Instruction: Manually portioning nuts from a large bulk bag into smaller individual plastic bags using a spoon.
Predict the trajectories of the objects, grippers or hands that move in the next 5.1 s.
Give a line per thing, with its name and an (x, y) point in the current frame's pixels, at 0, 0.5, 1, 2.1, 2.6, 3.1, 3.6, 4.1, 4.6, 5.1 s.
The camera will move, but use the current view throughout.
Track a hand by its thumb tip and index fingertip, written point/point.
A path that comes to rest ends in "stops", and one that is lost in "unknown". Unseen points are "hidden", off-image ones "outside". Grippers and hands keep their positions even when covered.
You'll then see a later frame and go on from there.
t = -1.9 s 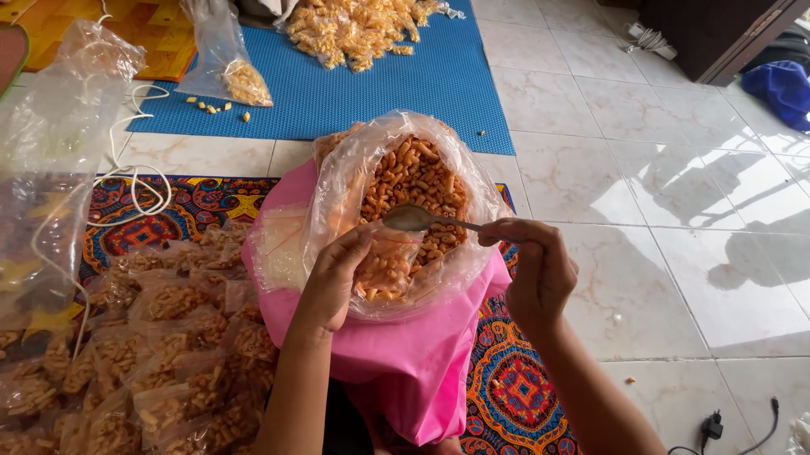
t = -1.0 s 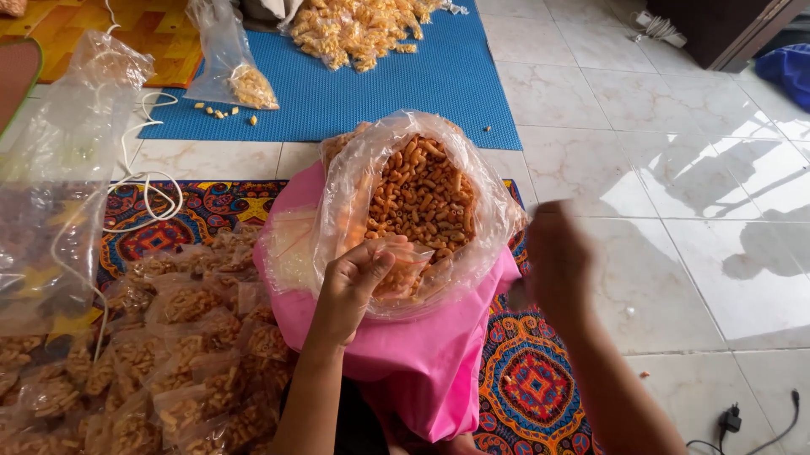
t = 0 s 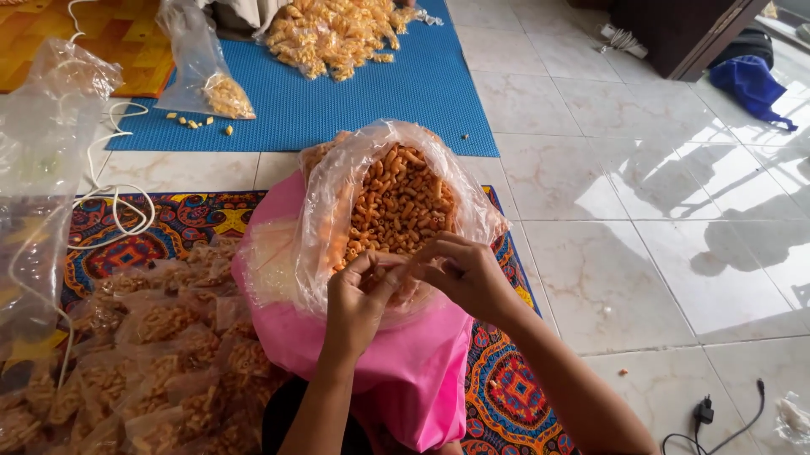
metal spoon: hidden hidden hidden hidden hidden hidden hidden (505, 366) (488, 367) hidden
small clear zip bag: (397, 281) (399, 281) (398, 284) outside hidden hidden hidden hidden hidden hidden
small clear zip bag: hidden hidden hidden hidden hidden hidden (273, 254) (269, 262) (408, 336) (407, 267)
left hand: (416, 269)/(415, 264) (417, 270)/(411, 271) (421, 282)/(411, 275) outside/(140, 440) outside unknown
right hand: (416, 263)/(418, 263) (419, 266)/(420, 261) (422, 273)/(427, 275) (416, 328)/(408, 326) (423, 321)/(411, 317) (424, 330)/(415, 319) (434, 295)/(428, 300) (435, 283)/(429, 290) (424, 323)/(423, 326) (408, 317)/(410, 312)

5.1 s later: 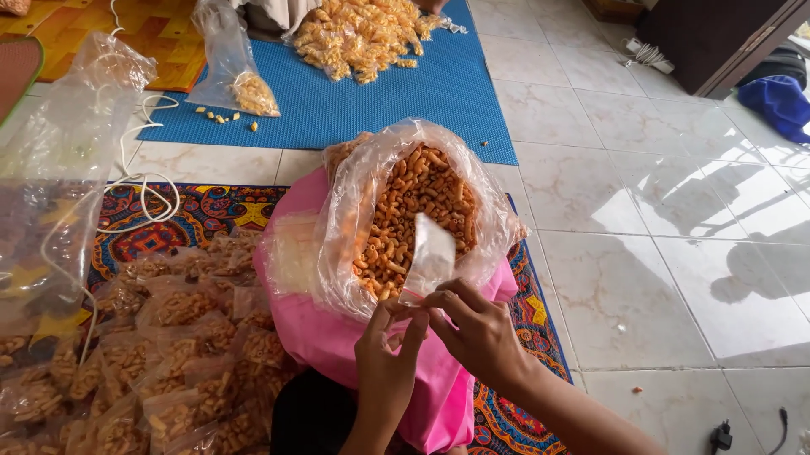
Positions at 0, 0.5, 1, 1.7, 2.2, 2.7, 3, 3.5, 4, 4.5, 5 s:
metal spoon: hidden hidden hidden (527, 334) hidden hidden hidden (473, 232) (432, 243) (439, 227) (458, 217)
small clear zip bag: (428, 260) (403, 288) (392, 293) (414, 290) (420, 304) (429, 318) (410, 298) (379, 280) (368, 271) (365, 268) (400, 260)
left hand: (426, 318)/(421, 309) (411, 310)/(408, 315) (409, 309)/(411, 312) (412, 316)/(409, 328) (443, 320)/(426, 293) (434, 327)/(453, 318) (402, 298)/(425, 288) (366, 272)/(379, 249) (355, 255)/(362, 232) (354, 244)/(366, 225) (382, 240)/(397, 232)
right hand: (427, 309)/(429, 304) (415, 326)/(413, 299) (427, 303)/(422, 294) (445, 330)/(425, 310) (438, 326)/(446, 312) (437, 347)/(446, 321) (479, 286)/(468, 265) (513, 203)/(493, 218) (486, 226)/(467, 235) (516, 214)/(498, 221) (553, 213)/(520, 215)

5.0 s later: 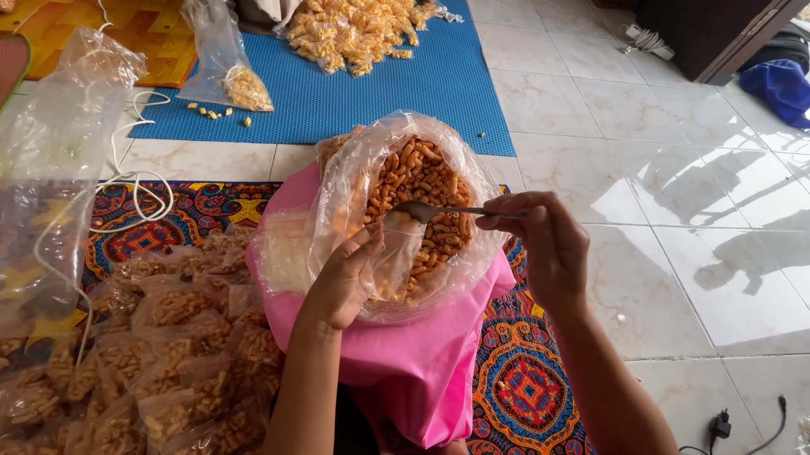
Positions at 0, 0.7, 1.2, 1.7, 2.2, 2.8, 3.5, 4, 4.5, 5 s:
metal spoon: (449, 210) (434, 217) (427, 220) (453, 200) (445, 215) (457, 208) (419, 234) (420, 220) (454, 207) (465, 200)
small clear zip bag: (394, 254) (358, 261) (352, 257) (372, 256) (402, 262) (353, 259) (341, 261) (340, 260) (391, 260) (384, 258)
left hand: (374, 233)/(390, 225) (346, 245)/(358, 222) (340, 237)/(351, 216) (358, 237)/(372, 223) (382, 233)/(407, 237) (332, 228)/(361, 212) (320, 243)/(337, 216) (321, 241)/(336, 216) (371, 222)/(396, 226) (356, 225)/(386, 212)
right hand: (544, 204)/(511, 207) (498, 204)/(486, 225) (486, 190)/(471, 199) (536, 174)/(511, 182) (518, 178)/(488, 185) (562, 175)/(527, 182) (476, 209)/(461, 219) (486, 207)/(469, 211) (552, 193)/(520, 197) (583, 192)/(543, 192)

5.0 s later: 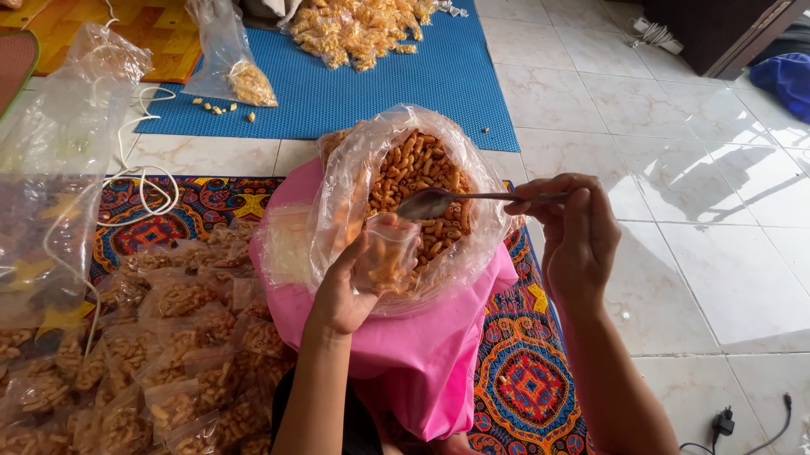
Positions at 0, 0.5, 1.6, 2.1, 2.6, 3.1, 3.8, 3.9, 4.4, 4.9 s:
metal spoon: (466, 197) (426, 267) (442, 226) (462, 202) (440, 223) (426, 216) (417, 236) (417, 230) (421, 225) (453, 210)
small clear zip bag: (385, 257) (337, 260) (359, 259) (392, 267) (393, 267) (376, 255) (336, 261) (339, 260) (339, 257) (392, 262)
left hand: (356, 224)/(386, 209) (299, 243)/(331, 216) (334, 242)/(361, 217) (380, 232)/(402, 228) (378, 236)/(399, 233) (370, 229)/(392, 215) (321, 238)/(345, 215) (323, 237)/(346, 215) (324, 234)/(345, 213) (376, 230)/(398, 228)
right hand: (587, 189)/(546, 189) (477, 208)/(465, 228) (510, 197)/(490, 204) (557, 166)/(525, 171) (511, 198)/(476, 206) (533, 204)/(491, 209) (481, 198)/(465, 212) (473, 198)/(457, 211) (493, 201)/(474, 211) (554, 187)/(521, 197)

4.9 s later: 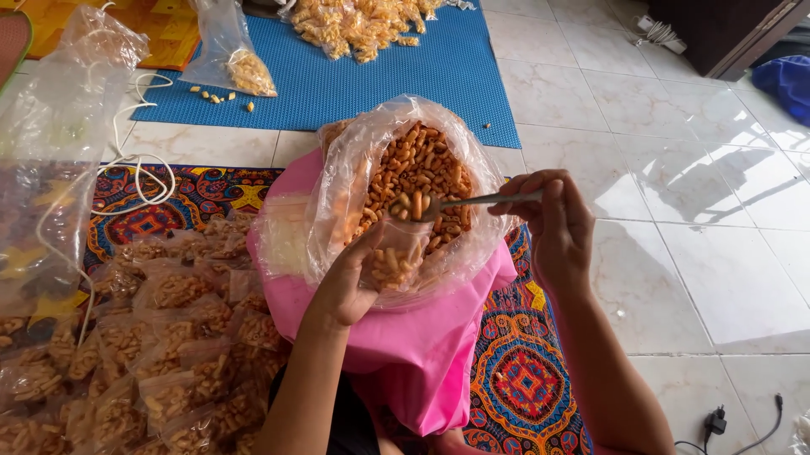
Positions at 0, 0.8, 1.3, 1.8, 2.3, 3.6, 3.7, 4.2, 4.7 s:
metal spoon: (458, 202) (450, 211) (455, 240) (429, 214) (452, 208) (455, 228) (453, 223) (450, 233) (474, 209)
small clear zip bag: (395, 254) (394, 255) (359, 246) (356, 245) (366, 248) (407, 270) (404, 267) (400, 267) (381, 263)
left hand: (380, 221)/(401, 220) (383, 229)/(402, 219) (336, 214)/(367, 206) (329, 224)/(355, 207) (346, 219)/(371, 214) (390, 230)/(416, 240) (388, 220)/(423, 234) (385, 228)/(414, 228) (361, 224)/(386, 241)
right hand: (561, 180)/(527, 190) (550, 207)/(508, 206) (517, 191)/(496, 209) (489, 192)/(469, 200) (528, 185)/(502, 190) (546, 229)/(505, 225) (548, 233)/(509, 225) (543, 262)/(499, 247) (582, 194)/(546, 199)

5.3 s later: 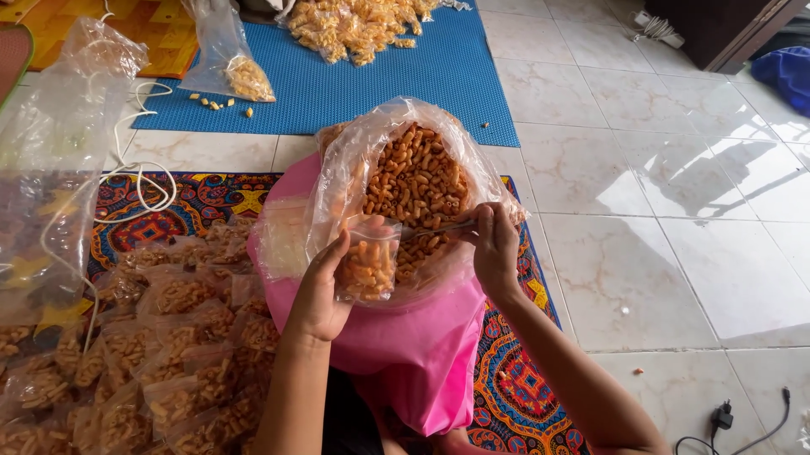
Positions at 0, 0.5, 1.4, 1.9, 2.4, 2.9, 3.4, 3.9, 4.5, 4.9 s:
metal spoon: (433, 230) (433, 231) (451, 205) (465, 196) (463, 202) (435, 213) (467, 203) (458, 212) (460, 223) (464, 224)
small clear zip bag: (367, 260) (362, 258) (369, 258) (398, 254) (374, 247) (356, 247) (393, 252) (402, 255) stops
left hand: (343, 228)/(375, 217) (336, 227)/(368, 214) (350, 227)/(373, 212) (384, 219)/(409, 216) (355, 215)/(381, 212) (331, 215)/(359, 201) (382, 223)/(399, 223) (386, 228)/(405, 235) (385, 232)/(403, 232) (384, 236)/(403, 241)
right hand: (491, 207)/(474, 216) (490, 207)/(472, 216) (530, 195)/(508, 200) (562, 189)/(533, 193) (545, 202)/(515, 203) (497, 193)/(479, 205) (562, 181)/(530, 186) (544, 216)/(506, 210) (566, 224)/(523, 219) (580, 223)/(537, 220)

